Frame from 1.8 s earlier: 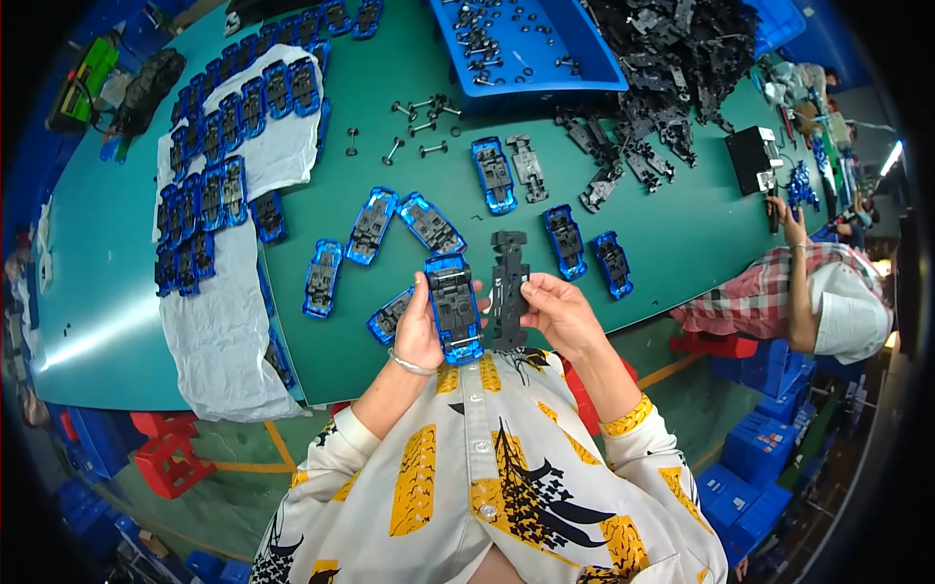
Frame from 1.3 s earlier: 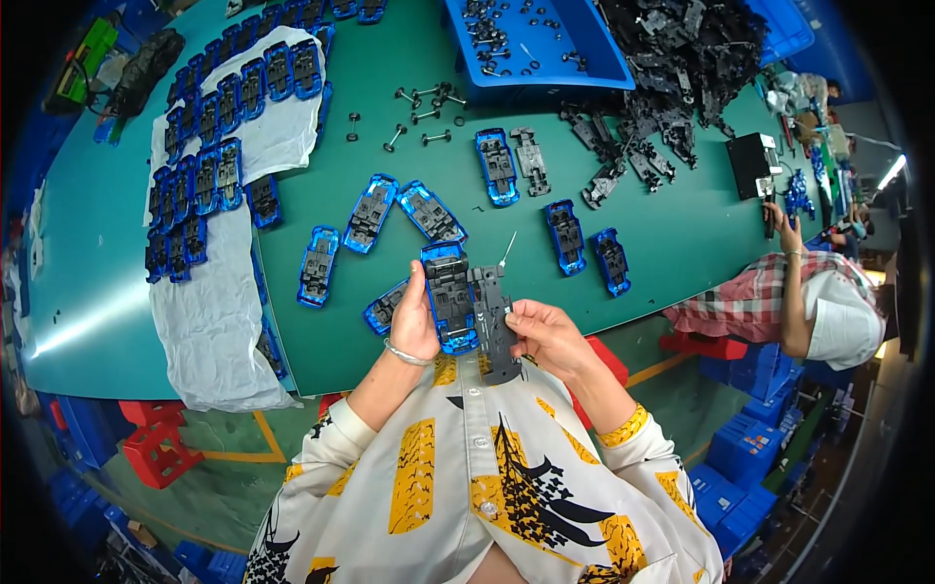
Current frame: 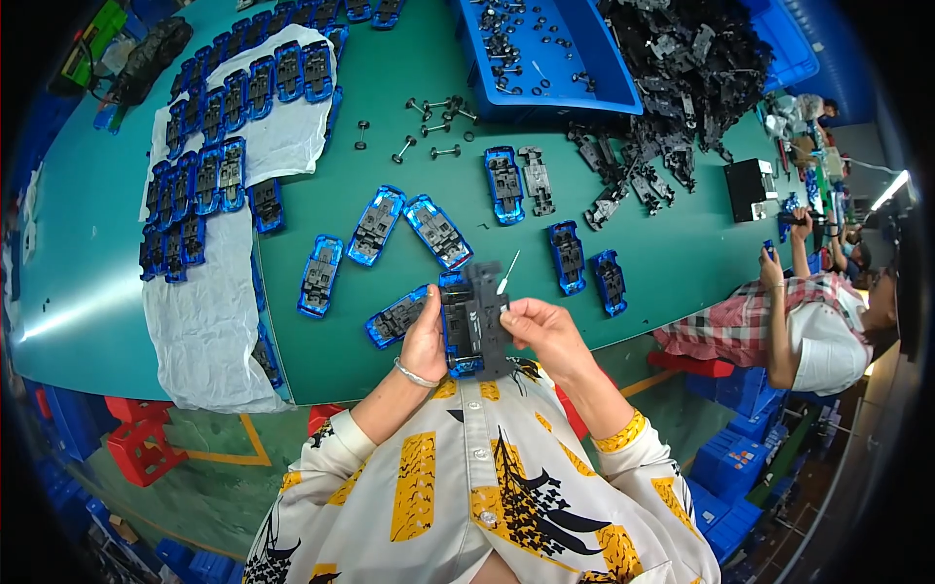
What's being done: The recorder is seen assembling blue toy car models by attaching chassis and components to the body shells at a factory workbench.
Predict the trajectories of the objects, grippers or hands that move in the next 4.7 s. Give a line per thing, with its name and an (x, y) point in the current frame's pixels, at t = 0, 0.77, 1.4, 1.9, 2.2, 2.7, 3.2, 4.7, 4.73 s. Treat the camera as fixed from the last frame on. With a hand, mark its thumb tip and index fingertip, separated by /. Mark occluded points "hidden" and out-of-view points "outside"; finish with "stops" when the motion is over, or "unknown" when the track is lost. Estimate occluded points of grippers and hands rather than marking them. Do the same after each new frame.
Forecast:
blue toy car body: (459, 326) (462, 326) (464, 325) (463, 325) (465, 324) (468, 325) (462, 312) (450, 304) (450, 304)
black chassis plate: (488, 320) (470, 329) (472, 328) (470, 329) (470, 329) (471, 328) (465, 315) (449, 305) (450, 305)
left hand: (431, 286)/(476, 287) (433, 287)/(479, 289) (438, 287)/(482, 291) (436, 287)/(481, 290) (439, 288)/(481, 289) (475, 313)/(476, 295) (469, 302)/(467, 280) (456, 292)/(453, 280) (456, 291)/(453, 280)
right hand: (507, 316)/(502, 315) (486, 326)/(491, 320) (487, 326)/(495, 321) (487, 327)/(494, 322) (487, 325)/(494, 321) (488, 325)/(499, 324) (472, 331)/(476, 308) (476, 338)/(499, 313) (476, 338)/(500, 314)

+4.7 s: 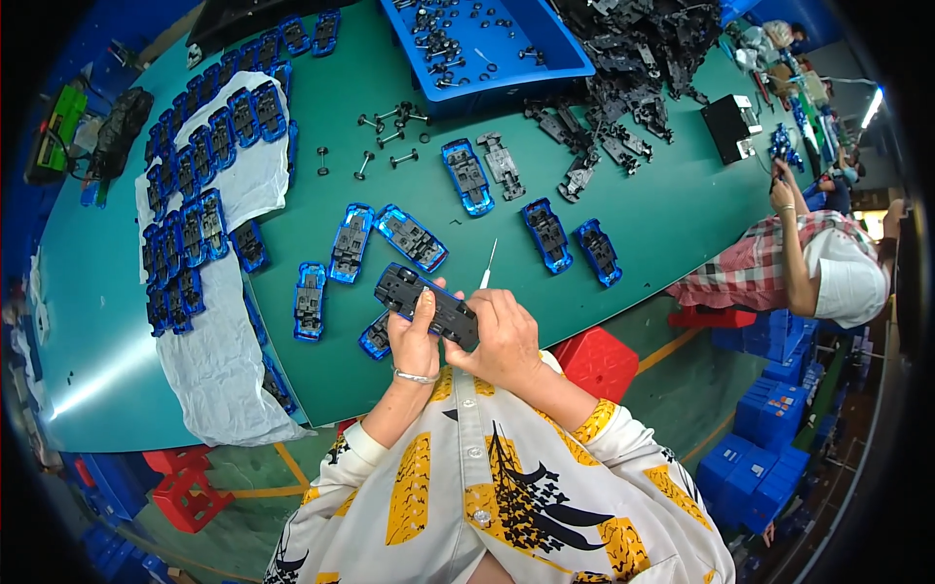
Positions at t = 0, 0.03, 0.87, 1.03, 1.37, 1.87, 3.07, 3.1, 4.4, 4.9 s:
blue toy car body: (428, 307) (428, 306) (423, 298) (426, 296) (420, 298) (424, 289) (442, 353) (445, 352) (459, 358) (461, 368)
black chassis plate: (428, 308) (428, 308) (425, 299) (427, 298) (421, 300) (424, 290) (441, 362) (443, 361) (458, 368) (462, 375)
white-handled screwdriver: (486, 272) (486, 272) (486, 272) (486, 272) (486, 272) (486, 272) (486, 272) (486, 272) (570, 379) (479, 317)
left hand: (432, 293)/(429, 282) (432, 293)/(430, 282) (425, 288)/(428, 277) (430, 289)/(428, 275) (427, 289)/(423, 276) (413, 271)/(428, 264) (456, 359)/(457, 343) (457, 360)/(458, 343) (471, 364)/(468, 337) (475, 366)/(470, 341)
right hand: (461, 335)/(476, 306) (460, 335)/(476, 307) (471, 326)/(496, 304) (476, 322)/(486, 335) (471, 317)/(476, 335) (481, 302)/(468, 321) (480, 298)/(473, 283) (484, 295)/(477, 281) (520, 379)/(519, 359) (471, 341)/(463, 333)

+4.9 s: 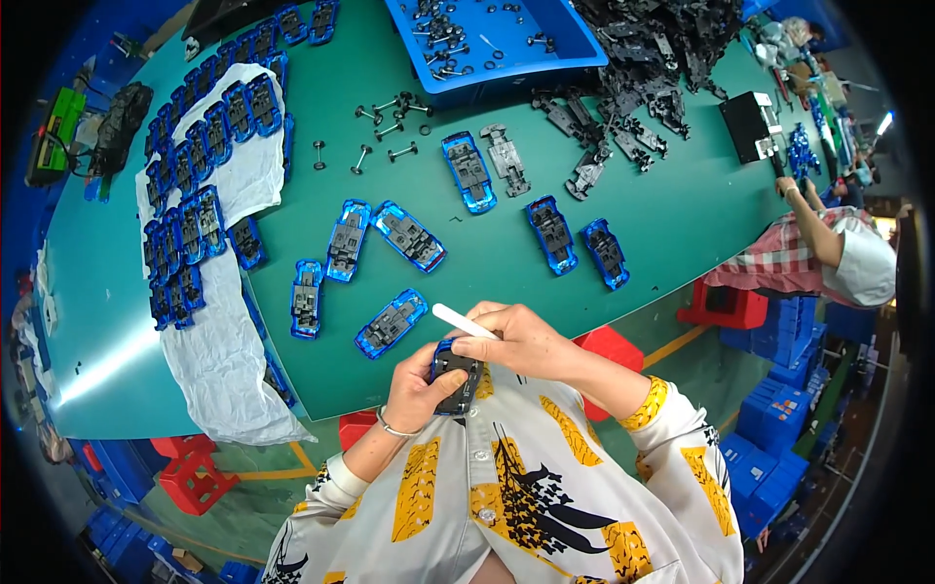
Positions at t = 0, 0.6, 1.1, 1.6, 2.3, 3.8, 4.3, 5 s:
black chassis plate: (454, 383) (454, 380) (453, 377) (458, 384) (454, 387) (470, 394) stops
white-handled screwdriver: (472, 327) (469, 321) (613, 324) (561, 396) (486, 347) (421, 298) (424, 292) (591, 394)
left hand: (468, 374)/(464, 347) (469, 375)/(466, 351) (467, 384)/(459, 354) (470, 391)/(464, 357) (470, 387)/(465, 359) (443, 354)/(446, 329) (445, 344)/(447, 325) (474, 388)/(469, 361)
right hand: (463, 351)/(456, 341) (457, 345)/(457, 345) (565, 305)/(537, 322) (501, 400)/(503, 383) (494, 358)/(478, 345) (426, 341)/(439, 321) (422, 335)/(434, 311) (538, 385)/(522, 375)

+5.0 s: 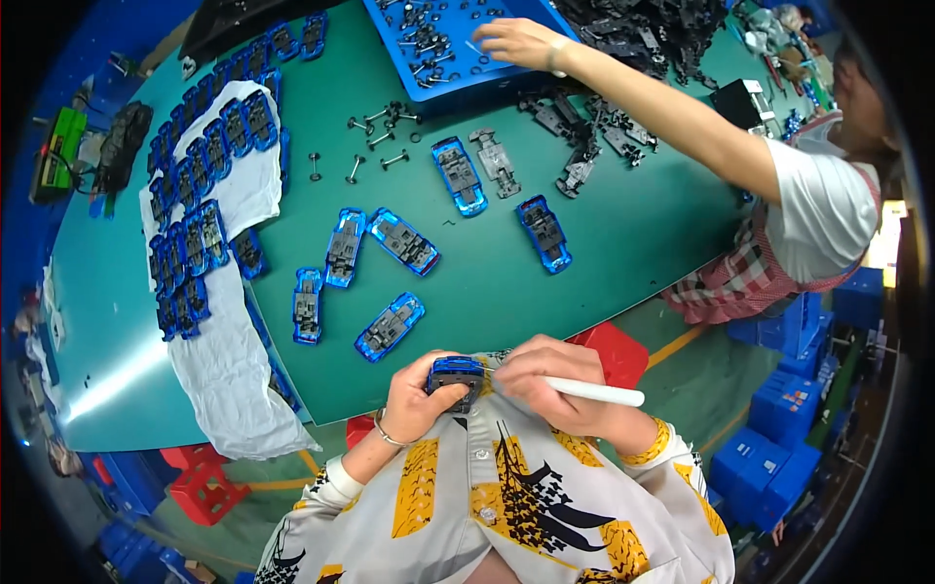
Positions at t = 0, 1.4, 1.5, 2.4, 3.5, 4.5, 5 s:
blue toy car body: (454, 378) (442, 379) (445, 384) (614, 207) (665, 200) stops
black chassis plate: (456, 390) (446, 393) (449, 398) (614, 206) (667, 199) stops
white-handled screwdriver: (577, 388) (455, 343) (457, 337) (654, 206) (491, 282) stops
blue toy car body: (389, 326) (389, 326) (389, 326) (389, 326) (398, 325) (325, 296) (311, 293)
metal axle with black wheels: (355, 168) (355, 168) (355, 168) (355, 168) (355, 168) (355, 168) (347, 241)
left hand: (469, 387)/(464, 361) (469, 388)/(464, 362) (467, 391)/(462, 369) (430, 307)/(421, 280) (421, 349)/(398, 307) (340, 292)/(382, 270) (335, 293)/(376, 270)
right hand: (524, 381)/(509, 371) (453, 376)/(445, 359) (450, 380)/(444, 364) (646, 224)/(644, 230) (501, 301)/(499, 272) (387, 178)/(382, 172) (364, 236)/(362, 230)

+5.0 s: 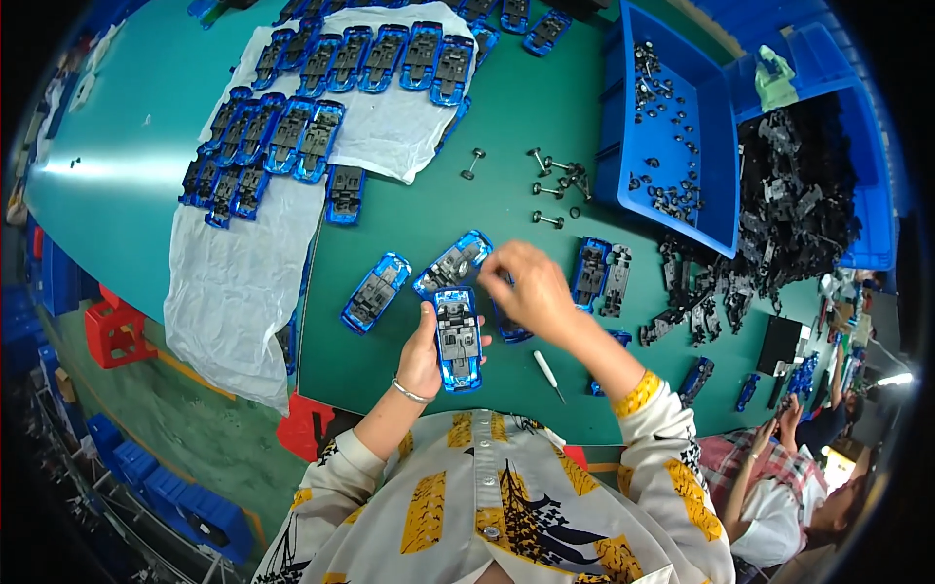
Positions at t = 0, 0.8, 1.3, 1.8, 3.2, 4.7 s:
blue toy car body: (457, 339) (442, 330) (453, 333) (525, 429) (563, 436) (561, 467)
metal axle with black wheels: (472, 267) (444, 306) (452, 295) (498, 336) (506, 355) (518, 374)
metal axle with black wheels: (473, 164) (473, 165) (472, 341) (498, 414) (491, 411) (499, 440)
black chassis plate: (662, 324) (662, 324) (662, 324) (662, 324) (652, 342) (612, 433)
left hand: (422, 302)/(470, 304) (414, 305)/(461, 305) (418, 297)/(464, 293) (462, 331)/(512, 334) (488, 344)/(521, 348) (487, 363)/(529, 375)
right hand: (492, 276)/(495, 269) (489, 182)/(489, 174) (495, 342)/(499, 334) (511, 419)/(510, 410) (652, 355)/(651, 344) (617, 438)/(616, 430)

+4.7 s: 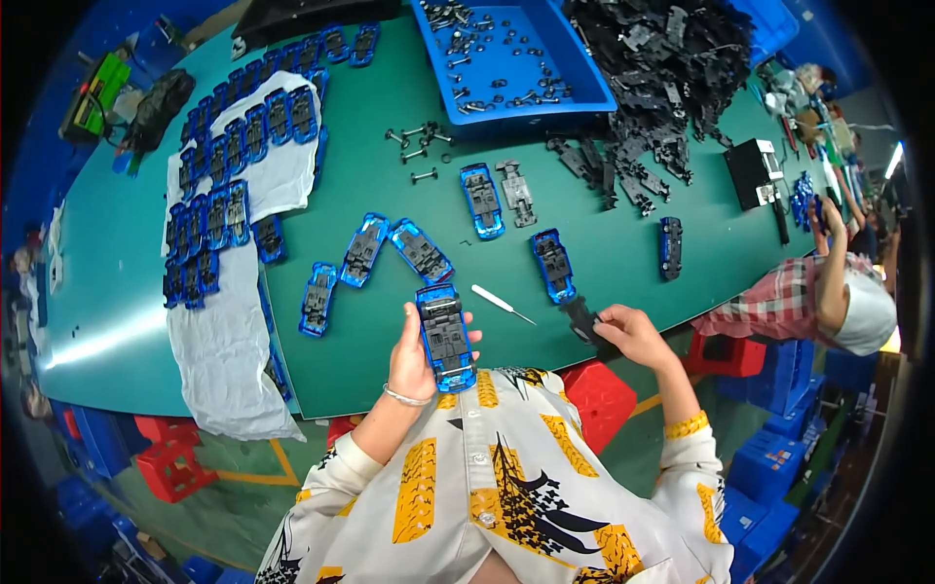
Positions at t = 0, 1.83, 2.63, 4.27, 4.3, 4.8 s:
blue toy car body: (446, 337) (439, 344) (447, 346) (419, 316) stops
black chassis plate: (590, 328) (441, 346) (444, 348) (417, 317) stops
left hand: (406, 305)/(456, 302) (409, 310)/(449, 307) (443, 327)/(453, 317) (424, 305)/(427, 298) stops
right hand: (605, 333)/(600, 327) (465, 342)/(471, 319) (466, 344)/(478, 339) (451, 350)/(460, 309) stops

